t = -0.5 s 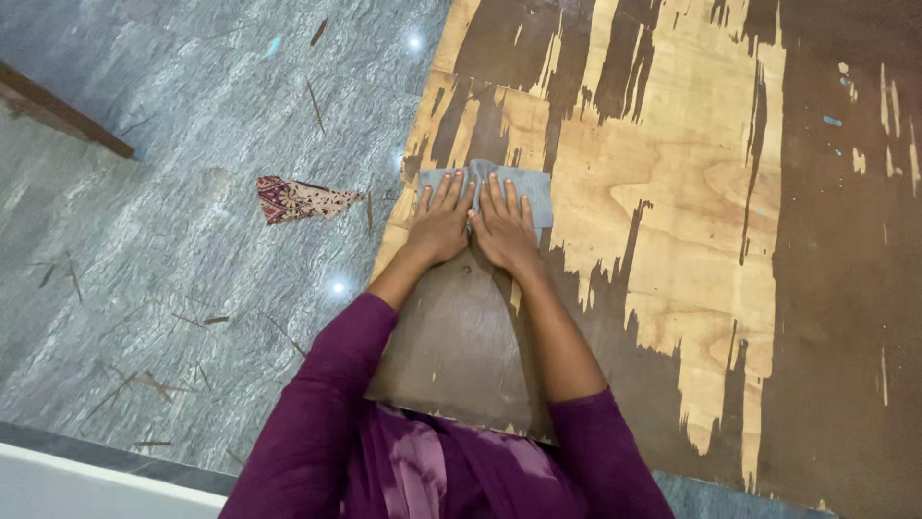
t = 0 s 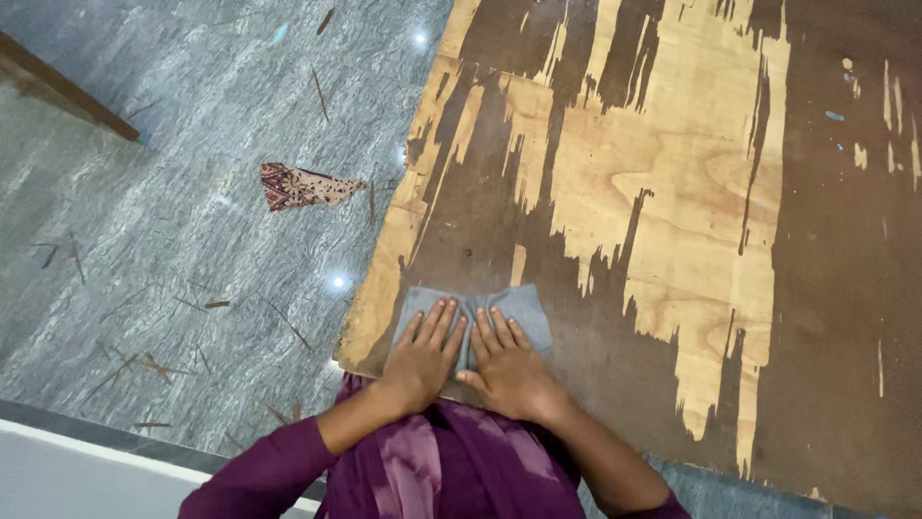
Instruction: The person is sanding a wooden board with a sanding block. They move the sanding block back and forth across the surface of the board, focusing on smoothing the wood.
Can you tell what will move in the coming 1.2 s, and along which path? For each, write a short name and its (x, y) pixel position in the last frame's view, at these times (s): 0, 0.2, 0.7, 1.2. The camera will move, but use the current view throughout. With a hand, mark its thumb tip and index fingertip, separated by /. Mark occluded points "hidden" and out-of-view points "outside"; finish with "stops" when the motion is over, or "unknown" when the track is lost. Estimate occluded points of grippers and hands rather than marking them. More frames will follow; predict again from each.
gray-blue sanding sheet: (473, 321) (473, 309) (487, 184) (515, 272)
left hand: (453, 360)/(460, 312) (455, 352)/(461, 306) (476, 204)/(478, 169) (499, 292)/(501, 251)
right hand: (462, 366)/(476, 318) (465, 354)/(476, 308) (477, 199)/(489, 176) (504, 296)/(531, 259)

